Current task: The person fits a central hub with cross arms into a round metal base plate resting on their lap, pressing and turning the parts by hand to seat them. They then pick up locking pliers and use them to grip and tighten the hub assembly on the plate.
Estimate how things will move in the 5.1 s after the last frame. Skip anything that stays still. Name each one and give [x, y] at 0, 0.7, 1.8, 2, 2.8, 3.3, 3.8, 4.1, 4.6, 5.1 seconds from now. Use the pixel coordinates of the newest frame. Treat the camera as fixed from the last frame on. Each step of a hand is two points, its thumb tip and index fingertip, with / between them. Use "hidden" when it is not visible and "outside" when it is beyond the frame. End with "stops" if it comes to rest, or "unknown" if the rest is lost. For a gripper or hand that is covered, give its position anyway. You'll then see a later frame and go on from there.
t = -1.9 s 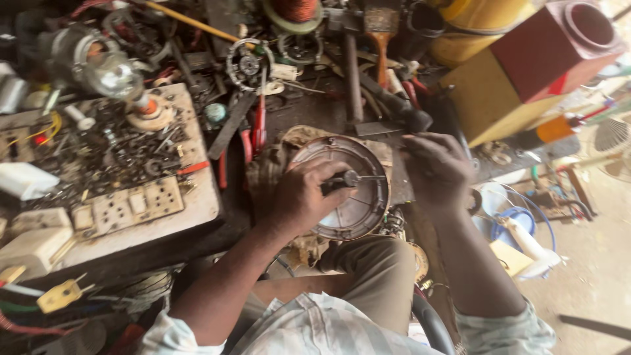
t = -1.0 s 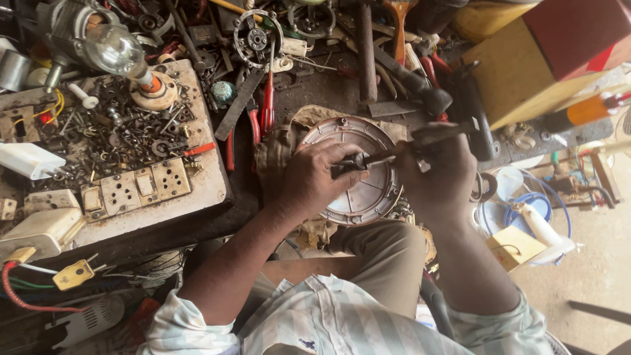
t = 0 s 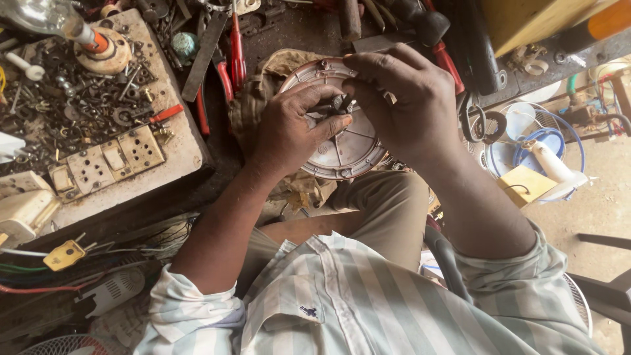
round metal base plate: [333, 119] [321, 120] [345, 125] [345, 125] [348, 126] [354, 123] [364, 127] stops
metal hub tool with cross arms: [349, 100] [332, 98] [352, 105] [353, 108] [352, 111] [361, 111] [366, 113] [367, 115] [362, 110] [363, 110]
left hand: [350, 122]/[342, 97] [343, 116]/[339, 87] [359, 122]/[362, 89] [358, 116]/[357, 96] [356, 112]/[350, 96] [363, 113]/[359, 97] [369, 115]/[367, 101] [370, 118]/[367, 103] [362, 111]/[362, 98] [363, 113]/[363, 99]
right hand: [346, 82]/[350, 62] [351, 89]/[338, 52] [360, 97]/[358, 63] [357, 101]/[354, 63] [347, 172]/[353, 149] [340, 188]/[355, 140] [346, 194]/[360, 144] [345, 199]/[358, 148] [335, 203]/[349, 147] [333, 202]/[346, 145]

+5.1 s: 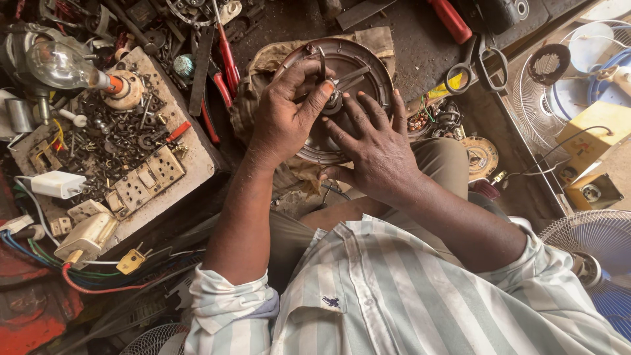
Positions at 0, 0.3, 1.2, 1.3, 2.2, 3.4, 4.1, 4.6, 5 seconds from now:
round metal base plate: [333, 101] [334, 100] [327, 98] [327, 97] [326, 95] [321, 98] stops
left hand: [329, 87]/[328, 73] [330, 86]/[329, 72] [327, 86]/[325, 76] [326, 88]/[326, 77] [326, 88]/[323, 78] [323, 89]/[318, 76] stops
right hand: [322, 177]/[326, 120] [321, 178]/[327, 120] [341, 140]/[356, 99] [342, 139]/[356, 99] [314, 196]/[321, 143] [327, 110]/[323, 83] [324, 118]/[335, 97] [333, 123]/[330, 40] [350, 140]/[351, 83]

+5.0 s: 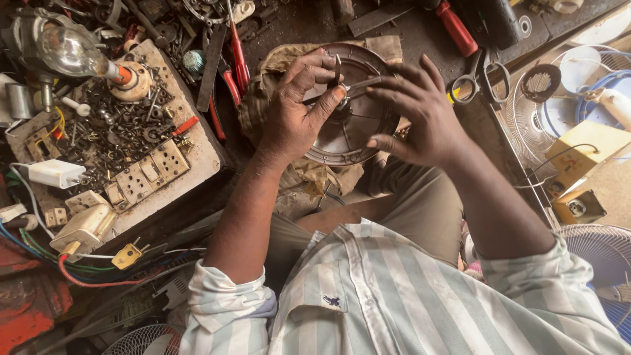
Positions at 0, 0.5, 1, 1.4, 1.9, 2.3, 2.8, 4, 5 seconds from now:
right hand: [367, 145]/[371, 90] [316, 195]/[324, 128] [329, 146]/[346, 90] [339, 159]/[343, 120] [325, 163]/[344, 97] [342, 135]/[368, 84] [307, 188]/[315, 134] [337, 121]/[336, 94] [335, 121]/[338, 102]

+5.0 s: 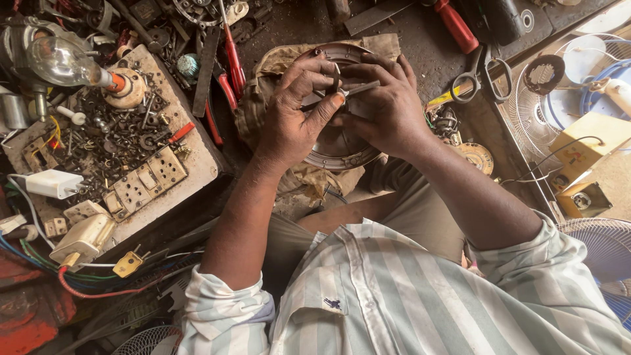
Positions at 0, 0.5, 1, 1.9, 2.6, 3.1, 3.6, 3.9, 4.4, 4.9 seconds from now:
right hand: [338, 125]/[341, 105] [339, 124]/[338, 92] [339, 122]/[338, 94] [346, 56]/[321, 39] [359, 68]/[337, 50] [376, 118]/[376, 91] [330, 130]/[351, 110] [335, 125]/[346, 102] stops

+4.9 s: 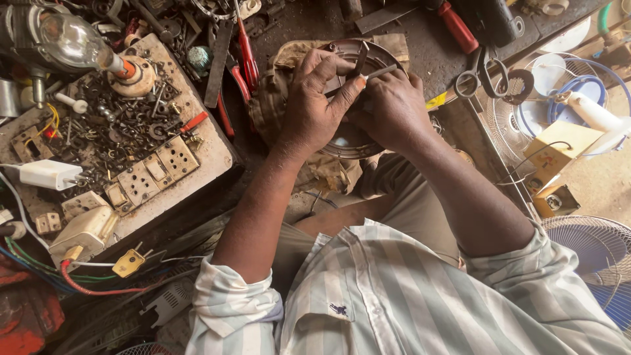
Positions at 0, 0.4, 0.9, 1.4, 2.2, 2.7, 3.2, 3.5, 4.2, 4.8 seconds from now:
right hand: [350, 119]/[361, 90] [358, 125]/[367, 97] [353, 121]/[368, 96] [355, 122]/[361, 101] [398, 93]/[399, 65] [370, 57]/[353, 47] [388, 52]/[364, 30] [382, 62]/[362, 42] [382, 111]/[388, 69] [365, 126]/[352, 71]

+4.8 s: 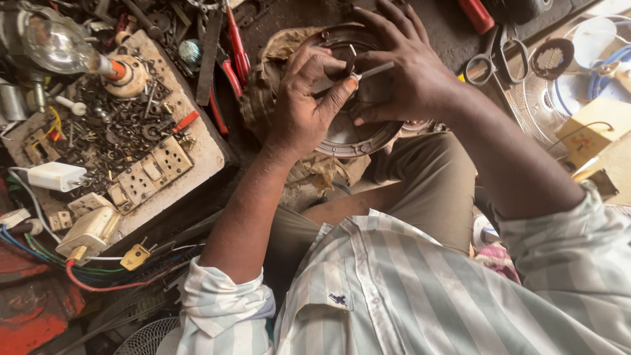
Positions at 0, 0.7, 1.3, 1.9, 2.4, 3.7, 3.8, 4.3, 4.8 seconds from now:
left hand: [355, 83]/[343, 71] [361, 84]/[349, 71] [354, 78]/[347, 67] [328, 121]/[290, 75] [343, 123]/[322, 89] [353, 110]/[332, 88] [353, 110]/[333, 88] [353, 108]/[332, 84] [353, 109]/[330, 84]
right hand: [360, 121]/[344, 62] [356, 110]/[333, 70] [356, 110]/[335, 69] [367, 108]/[350, 78] [394, 73]/[389, 44] [386, 79]/[368, 67] [386, 80]/[370, 67] [383, 75]/[367, 67] [396, 73]/[381, 60]

